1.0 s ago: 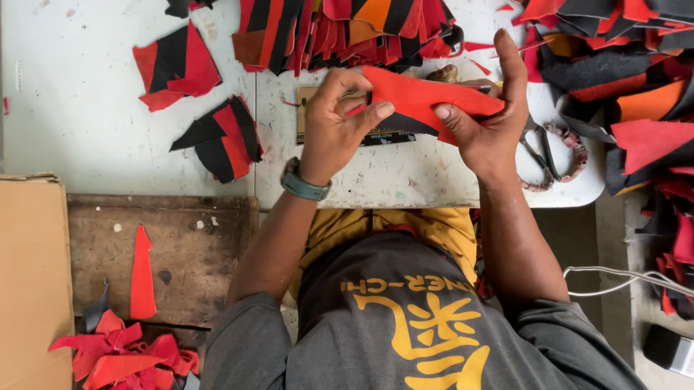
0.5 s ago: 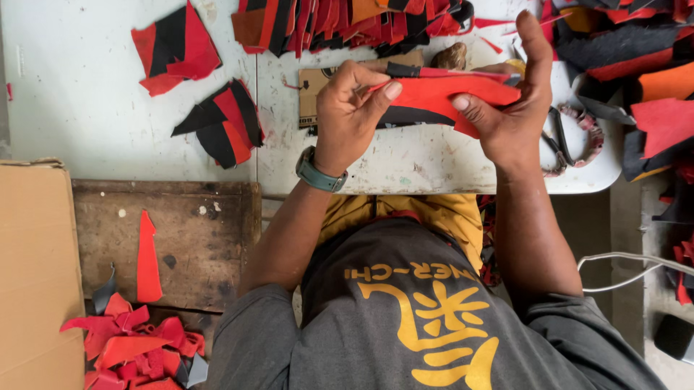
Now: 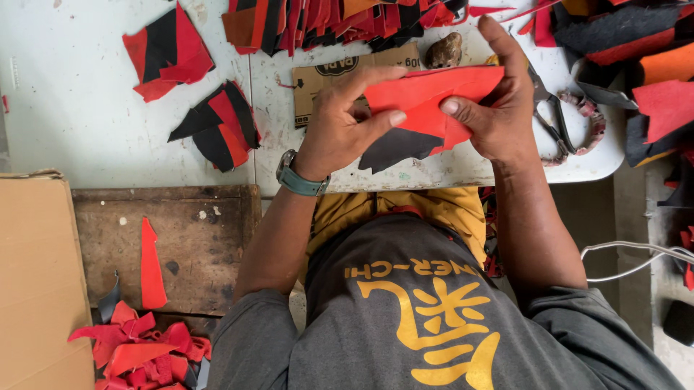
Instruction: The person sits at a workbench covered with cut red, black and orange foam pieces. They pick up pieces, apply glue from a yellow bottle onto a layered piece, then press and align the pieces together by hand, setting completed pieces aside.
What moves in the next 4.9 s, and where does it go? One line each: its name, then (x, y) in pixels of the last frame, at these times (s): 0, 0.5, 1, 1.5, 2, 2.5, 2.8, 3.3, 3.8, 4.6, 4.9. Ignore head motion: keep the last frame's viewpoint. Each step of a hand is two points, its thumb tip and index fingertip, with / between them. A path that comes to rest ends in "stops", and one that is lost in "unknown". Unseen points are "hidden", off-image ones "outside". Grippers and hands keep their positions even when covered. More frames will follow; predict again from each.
stack of red and black foam pieces: (428, 108) (422, 123) (426, 128) (415, 113) (417, 98) (440, 90) (436, 92) (425, 85) (416, 72) (438, 83) (436, 85)
left hand: (396, 104)/(390, 72) (393, 117)/(385, 106) (406, 134)/(399, 113) (389, 121)/(386, 112) (397, 117)/(383, 115) (417, 110)/(401, 112) (414, 114)/(400, 114) (397, 109)/(391, 101) (383, 86)/(384, 77) (402, 106)/(389, 115) (406, 109)/(394, 118)
right hand: (444, 104)/(487, 28) (446, 108)/(475, 45) (450, 112)/(487, 43) (516, 102)/(540, 56) (497, 102)/(506, 68) (503, 113)/(516, 61) (485, 106)/(497, 52) (488, 99)/(537, 22) (518, 106)/(512, 57) (516, 123)/(526, 60) (476, 136)/(477, 77)

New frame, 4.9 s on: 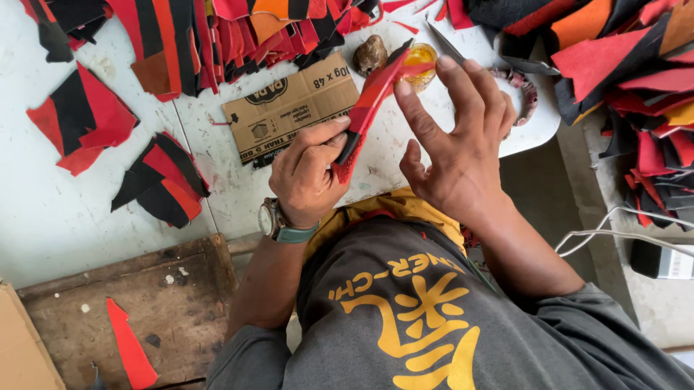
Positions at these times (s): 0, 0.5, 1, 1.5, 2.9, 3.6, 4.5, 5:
stack of red and black foam pieces: (369, 105) (333, 105) (325, 108) (323, 105) (341, 124) (338, 127) (345, 124) (345, 127)
left hand: (346, 133)/(335, 147) (308, 132)/(291, 143) (302, 132)/(286, 139) (307, 132)/(287, 143) (327, 147)/(309, 159) (324, 147)/(308, 163) (321, 152)/(308, 171) (325, 156)/(311, 173)
right hand: (421, 140)/(406, 87) (437, 91)/(435, 70) (428, 92)/(421, 66) (430, 104)/(428, 79) (385, 145)/(370, 85) (379, 159)/(372, 106) (404, 146)/(409, 91) (386, 143)/(388, 87)

